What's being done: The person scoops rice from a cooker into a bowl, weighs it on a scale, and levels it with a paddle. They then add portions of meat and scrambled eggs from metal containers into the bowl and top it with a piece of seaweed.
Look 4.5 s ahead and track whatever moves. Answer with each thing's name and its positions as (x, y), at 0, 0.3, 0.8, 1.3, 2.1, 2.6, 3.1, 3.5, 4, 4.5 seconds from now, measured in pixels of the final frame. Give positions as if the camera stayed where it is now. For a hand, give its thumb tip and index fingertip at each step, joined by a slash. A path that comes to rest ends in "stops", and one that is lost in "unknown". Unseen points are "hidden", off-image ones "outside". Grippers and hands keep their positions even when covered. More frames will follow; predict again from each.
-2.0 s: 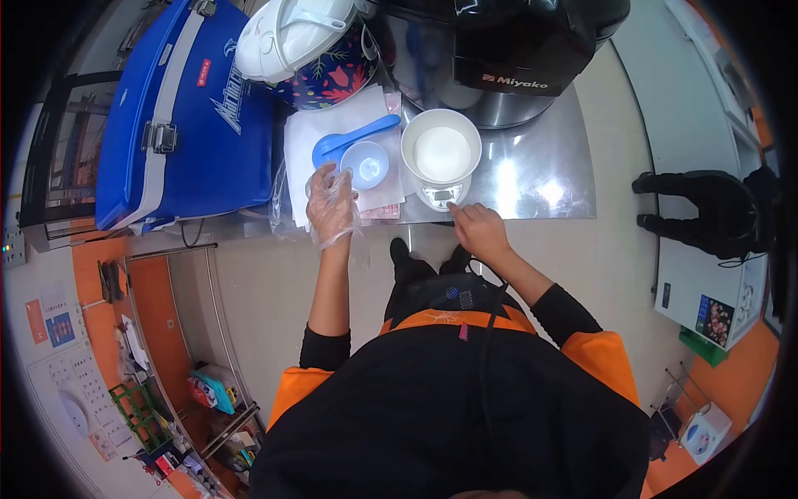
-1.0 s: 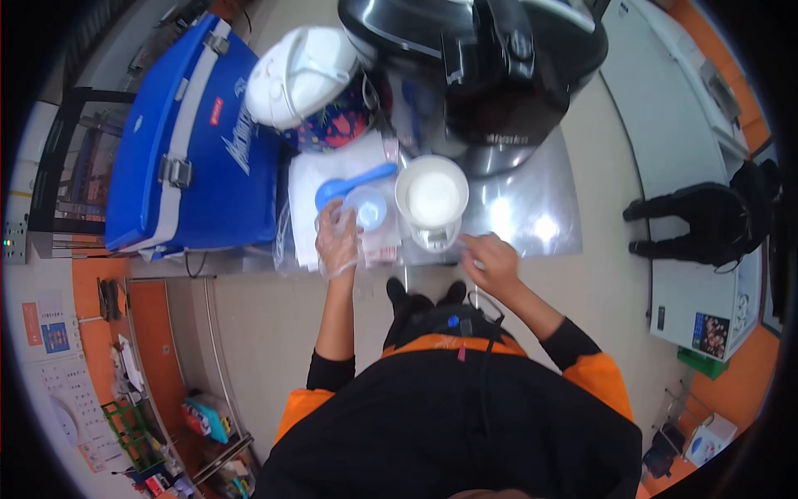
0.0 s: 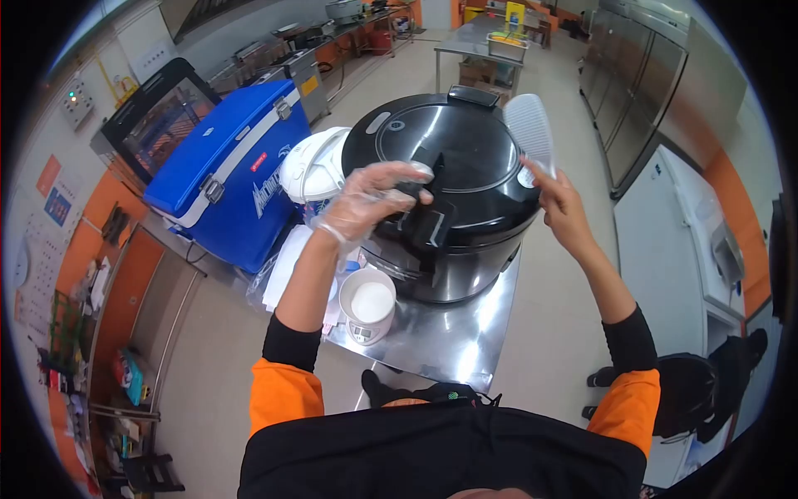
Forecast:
blue and white paper bowl: (368, 297) (368, 297) (368, 297) (368, 297) (372, 324) (373, 315) (372, 323) (399, 327) (439, 260) (447, 162)
white rice paddle: (531, 137) (502, 128) outside (535, 21) (463, 97) (430, 184) (429, 190) (434, 193) (444, 178) (459, 100)
black rice cooker lid: (443, 160) (434, 153) (481, 39) (478, 26) (487, 31) stops
left hand: (409, 204)/(424, 176) (429, 117)/(434, 94) (295, 218)/(283, 216) (357, 318)/(347, 319) (375, 354)/(364, 343) (391, 325)/(392, 331) (367, 344)/(352, 347) (387, 355)/(379, 350) (413, 285)/(375, 289) (428, 152)/(411, 169)
right hand: (536, 197)/(526, 160) (530, 200)/(534, 160) outside/(563, 3) (560, 23)/(560, 27) (493, 93)/(490, 88) (442, 181)/(434, 176) (443, 190)/(433, 187) (447, 194)/(441, 193) (448, 173)/(452, 179) (467, 89)/(474, 96)

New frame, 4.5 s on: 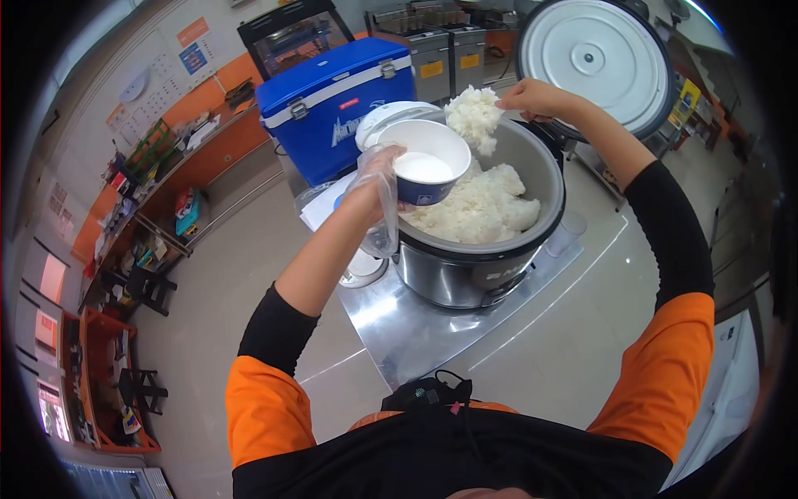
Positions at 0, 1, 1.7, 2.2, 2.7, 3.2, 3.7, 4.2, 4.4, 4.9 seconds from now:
blue and white paper bowl: (423, 161) (395, 157) (316, 279) (319, 255) (375, 190) (439, 168) (369, 167) (343, 177) (347, 176) (384, 172)
white rice paddle: (486, 112) (457, 97) (464, 198) (441, 207) (463, 144) (458, 147) (453, 192) (434, 205) (446, 213) (462, 168)
left hand: (403, 145)/(402, 156) (358, 133)/(364, 150) (277, 281)/(295, 278) (281, 256)/(293, 253) (343, 171)/(343, 181) (400, 134)/(405, 155) (323, 157)/(332, 162) (298, 169)/(310, 174) (302, 168)/(314, 174) (341, 156)/(347, 163)
right hand: (496, 104)/(507, 115) (481, 100)/(483, 90) (473, 197)/(475, 193) (442, 208)/(454, 211) (472, 140)/(485, 152) (473, 133)/(470, 122) (466, 190)/(469, 182) (444, 204)/(453, 209) (450, 210)/(466, 216) (474, 162)/(477, 172)

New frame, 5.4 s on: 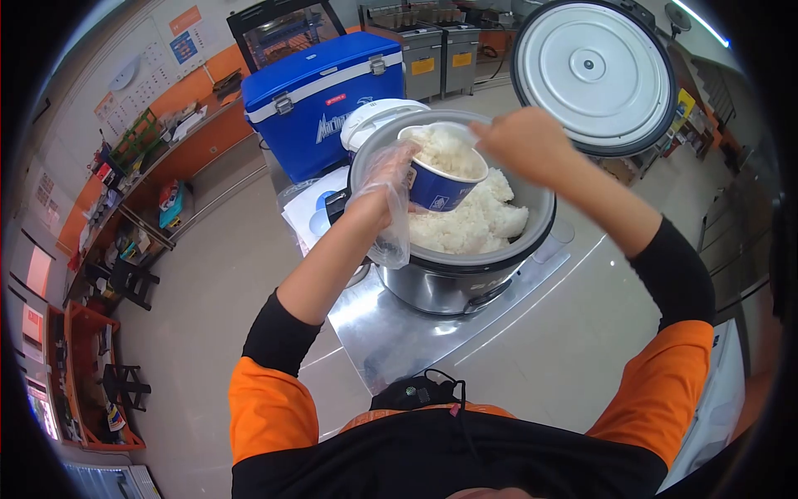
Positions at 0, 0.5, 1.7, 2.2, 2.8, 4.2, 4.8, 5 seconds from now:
blue and white paper bowl: (441, 167) (356, 166) (343, 252) stops
white rice paddle: (459, 132) (433, 106) (367, 305) (356, 308) (330, 274) (345, 252) (343, 250) (335, 249)
left hand: (416, 145)/(411, 151) (313, 162)/(330, 159) (307, 237)/(309, 230) (282, 217)/(285, 209) (311, 239)/(319, 232) (298, 231)/(307, 221) (291, 227)/(298, 219) (291, 227)/(299, 220)
right hand: (497, 145)/(486, 127) (477, 115)/(466, 88) (366, 329)/(377, 311) (338, 327)/(356, 321) (322, 298)/(336, 282) (333, 266)/(349, 270) (331, 265)/(343, 266) (324, 263)/(337, 265)

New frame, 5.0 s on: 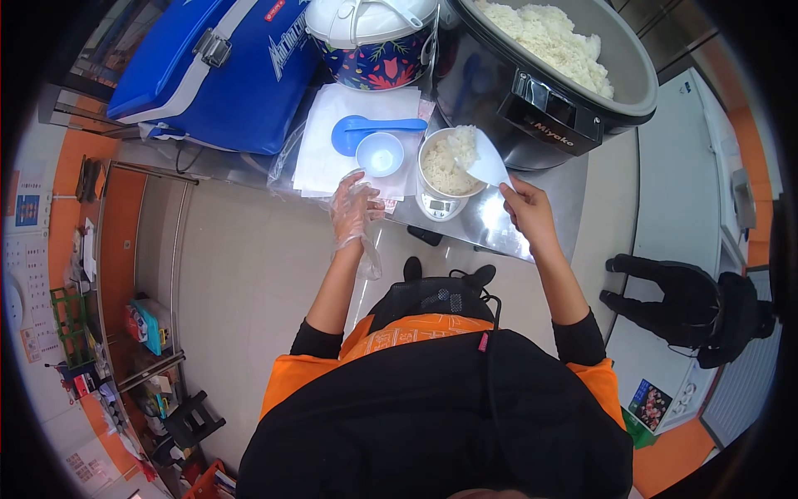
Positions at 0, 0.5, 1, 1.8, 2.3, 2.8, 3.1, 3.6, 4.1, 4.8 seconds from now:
blue and white paper bowl: (454, 165) (454, 165) (454, 165) (454, 165) (454, 165) (454, 165) (454, 165) (454, 165) (451, 164) (345, 330)
white rice paddle: (486, 161) (479, 162) (515, 124) hidden hidden hidden (676, 6) outside outside (322, 233)
black rice cooker lid: hidden hidden hidden hidden hidden hidden (629, 15) (591, 35) (602, 33) (569, 41)
left hand: (368, 190)/(362, 174) (363, 191)/(357, 177) (357, 193)/(349, 179) (392, 248)/(376, 241) (382, 309)/(367, 307) (368, 236)/(346, 230) (345, 246)/(328, 241) (407, 176)/(389, 167) (428, 184)/(423, 176) (328, 371)/(337, 336)
right hand: (500, 186)/(497, 178) (494, 184)/(489, 181) (570, 163)/(542, 156) unknown

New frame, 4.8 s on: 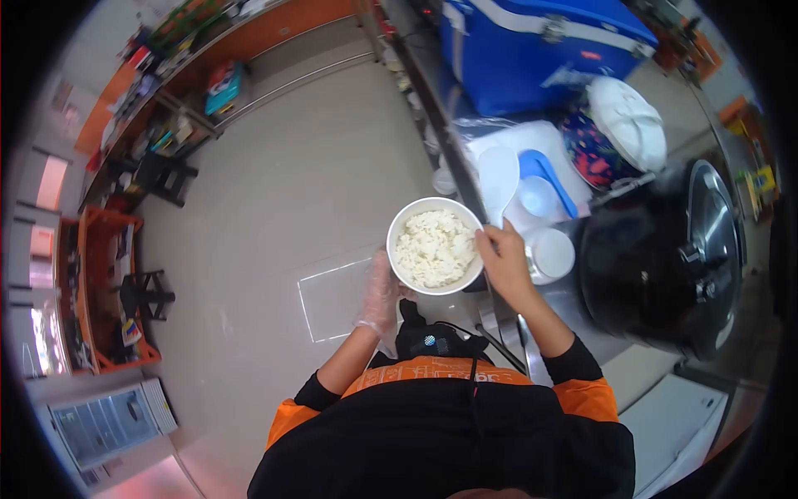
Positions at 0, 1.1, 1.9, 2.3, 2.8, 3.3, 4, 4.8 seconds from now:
blue and white paper bowl: (435, 246) (223, 82) (215, 22) outside outside outside outside (217, 9)
white rice paddle: (496, 185) (230, 80) (219, 20) outside outside outside outside (217, 3)
left hand: (383, 253)/(403, 246) (206, 113)/(228, 99) (203, 42)/(218, 34) (225, 12)/(238, 7) (224, 10)/(238, 5) (208, 9)/(217, 8) (206, 3)/(213, 5) (208, 22)/(220, 18)
right hand: (478, 238)/(479, 244) (246, 76)/(240, 77) (227, 16)/(225, 18) outside outside outside outside outside/(220, 1)

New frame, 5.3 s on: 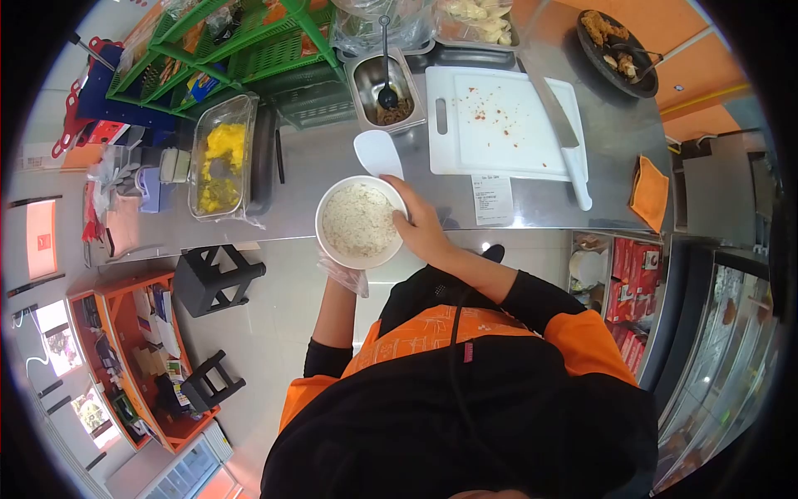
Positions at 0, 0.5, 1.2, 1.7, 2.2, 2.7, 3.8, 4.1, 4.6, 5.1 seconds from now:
blue and white paper bowl: (362, 222) (323, 193) (347, 200) (347, 200) (347, 200) (347, 200) (347, 200) (347, 200) hidden hidden
white rice paddle: (379, 157) (345, 138) (584, 430) outside outside outside hidden hidden hidden hidden
white digital kitchen scale: hidden hidden hidden outside outside outside outside outside (487, 446) (499, 447)
left hand: (319, 219)/(348, 197) (303, 218)/(302, 212) (550, 344)/(559, 324) (553, 481)/(563, 477) outside outside outside outside (488, 460)/(486, 452) (502, 460)/(498, 454)
right hand: (399, 214)/(387, 178) (347, 183)/(342, 156) (556, 437)/(576, 440) outside outside outside outside outside (541, 411)/(538, 412) (530, 423)/(530, 420)

